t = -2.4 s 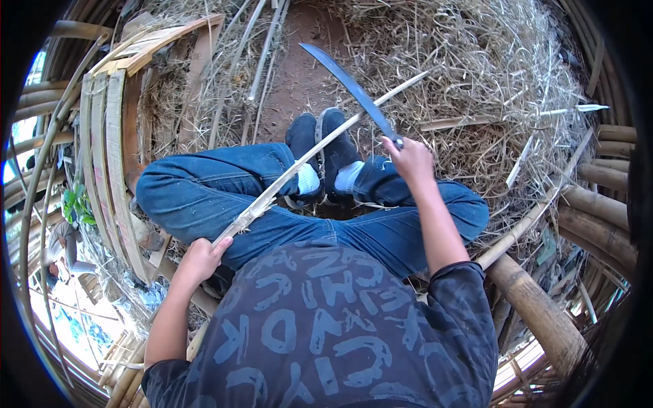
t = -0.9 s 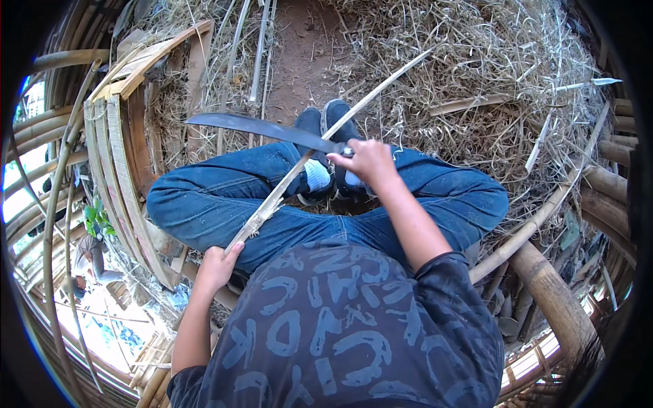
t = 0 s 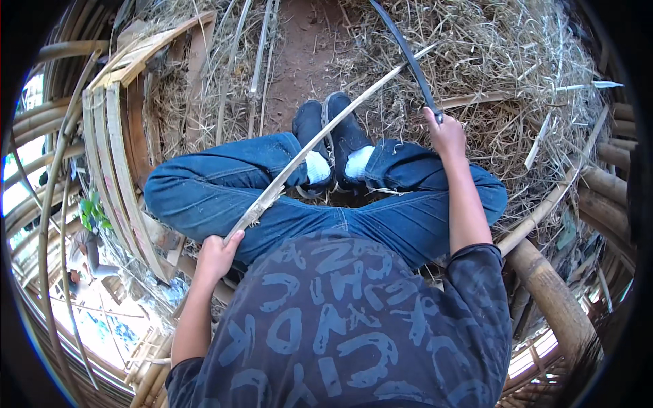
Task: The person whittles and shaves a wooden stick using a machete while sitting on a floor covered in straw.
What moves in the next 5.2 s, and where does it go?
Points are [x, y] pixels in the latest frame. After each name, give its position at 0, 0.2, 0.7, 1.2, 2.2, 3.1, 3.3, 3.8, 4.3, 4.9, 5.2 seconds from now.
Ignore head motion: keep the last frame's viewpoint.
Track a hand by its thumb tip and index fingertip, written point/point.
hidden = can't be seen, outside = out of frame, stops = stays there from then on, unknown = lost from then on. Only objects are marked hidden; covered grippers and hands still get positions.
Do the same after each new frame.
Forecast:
machete: [411, 59] [290, 96] [380, 60] [403, 65] [301, 111] [302, 94] [282, 110] [385, 54] [391, 55] [440, 60] [450, 58]
left hand: [240, 232]/[224, 255] [239, 233]/[223, 258] [241, 233]/[224, 256] [241, 233]/[224, 256] [241, 235]/[225, 258] [234, 248]/[224, 266] [224, 256]/[216, 274] [228, 245]/[218, 265] [229, 245]/[219, 264] [228, 242]/[223, 261] [230, 242]/[224, 261]
right hand: [415, 110]/[425, 126] [336, 139]/[356, 143] [396, 112]/[405, 133] [412, 108]/[422, 128] [361, 133]/[387, 132] [350, 138]/[376, 137] [339, 146]/[368, 142] [404, 110]/[417, 125] [430, 110]/[444, 127] [461, 112]/[475, 130] [478, 112]/[487, 133]

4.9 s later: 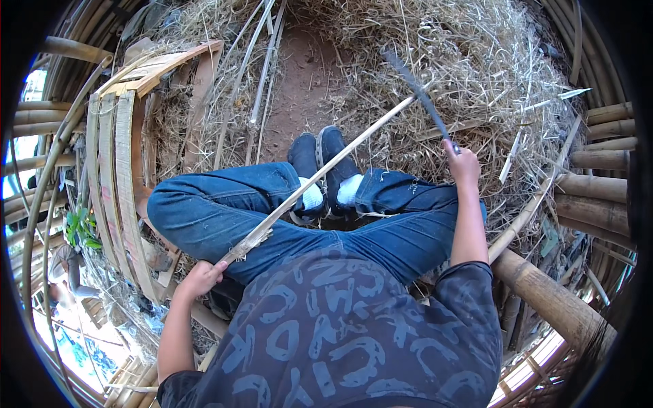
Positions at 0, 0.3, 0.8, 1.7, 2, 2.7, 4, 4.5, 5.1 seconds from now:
machete: [422, 97] [431, 95] [438, 101] [376, 100] [246, 174] [371, 92] [304, 157] [267, 151] [335, 113]
long thin bamboo stick: [306, 187] [308, 185] [323, 173] [305, 189] [291, 196] [290, 196] [287, 185] [284, 190] [296, 183]
left hand: [225, 263]/[217, 283] [226, 262]/[218, 282] [227, 263]/[219, 281] [239, 268]/[228, 281] [241, 267]/[231, 280] [241, 265]/[231, 278] [240, 263]/[230, 280] [240, 264]/[231, 281] [239, 268]/[230, 285]
right hand: [441, 142]/[453, 158] [455, 140]/[464, 159] [465, 150]/[474, 170] [382, 178]/[381, 190] [304, 206]/[332, 202] [394, 141]/[410, 155] [359, 176]/[387, 167] [321, 178]/[352, 172] [360, 165]/[369, 180]

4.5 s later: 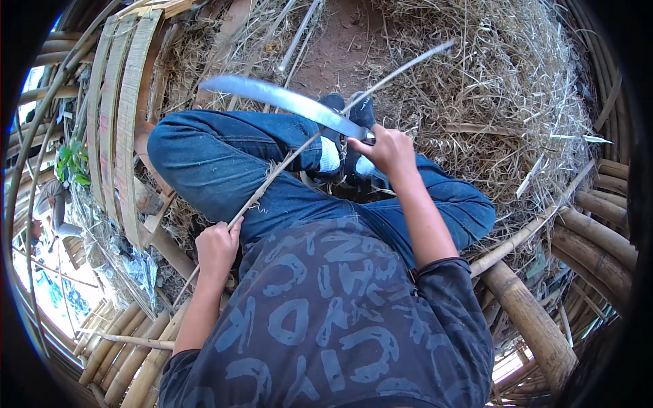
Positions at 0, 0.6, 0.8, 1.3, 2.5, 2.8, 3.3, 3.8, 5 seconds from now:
machete: [293, 102] [377, 80] [274, 111] [474, 74] [356, 99] [311, 81] [406, 71] [312, 80] [405, 49]
long thin bamboo stick: [302, 148] [314, 143] [305, 148] [311, 156] [299, 148] [307, 137] [304, 151] [310, 144] [310, 141]
right hand: [346, 143]/[377, 144] [394, 139]/[395, 157] [332, 149]/[358, 154] [466, 118]/[463, 145] [389, 136]/[410, 139] [357, 131]/[385, 137] [434, 111]/[450, 126] [363, 132]/[385, 141] [426, 94]/[443, 113]

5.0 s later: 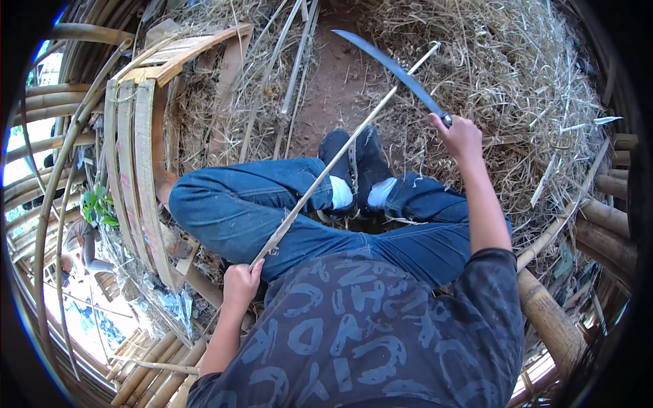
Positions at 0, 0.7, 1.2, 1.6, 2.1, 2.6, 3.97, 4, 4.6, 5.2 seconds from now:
machete: [399, 71] [379, 78] [427, 64] [448, 76] [513, 91] [489, 103] [325, 112] [304, 123] [322, 120] [334, 105]
long thin bamboo stick: [321, 178] [336, 151] [340, 149] [339, 158] [347, 155] [326, 176] stops
right hand: [427, 116]/[447, 130] [422, 125]/[445, 132] [460, 121]/[472, 137] [477, 128]/[490, 146] [517, 139]/[519, 163] [455, 172]/[440, 177] [377, 161]/[404, 166] [361, 169]/[389, 169] [372, 161]/[396, 164] [379, 149]/[402, 154]

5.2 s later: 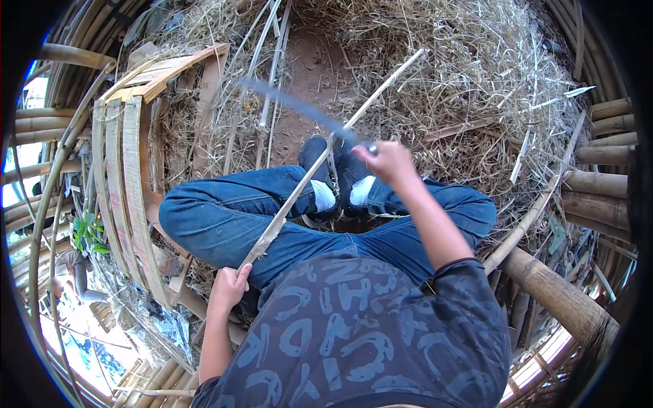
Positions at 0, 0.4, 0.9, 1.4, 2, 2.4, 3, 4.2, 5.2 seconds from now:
machete: [311, 112] [359, 85] [390, 77] [371, 82] [437, 75] [441, 88] [309, 146] [312, 127] [394, 79]
right hand: [356, 149]/[379, 153] [392, 120]/[413, 133] [407, 117]/[421, 134] [404, 122]/[417, 135] [442, 117]/[455, 135] [459, 132]/[469, 147] [357, 193]/[373, 192] [348, 171]/[371, 178] [411, 122]/[423, 141]

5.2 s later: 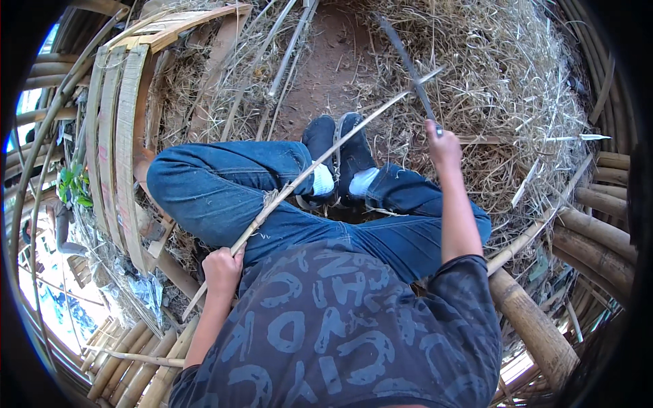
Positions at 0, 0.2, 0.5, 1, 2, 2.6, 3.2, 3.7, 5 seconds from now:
machete: [414, 74] [370, 76] [288, 112] [356, 111] [283, 117] [304, 105] [301, 115] [335, 85] [308, 116]
right hand: [423, 122]/[431, 142] [391, 130]/[397, 151] [337, 159]/[361, 162] [395, 146]/[418, 147] [343, 154]/[370, 148] [364, 144]/[387, 139] [362, 146]/[386, 144] [376, 136]/[395, 142] [339, 175]/[353, 183]

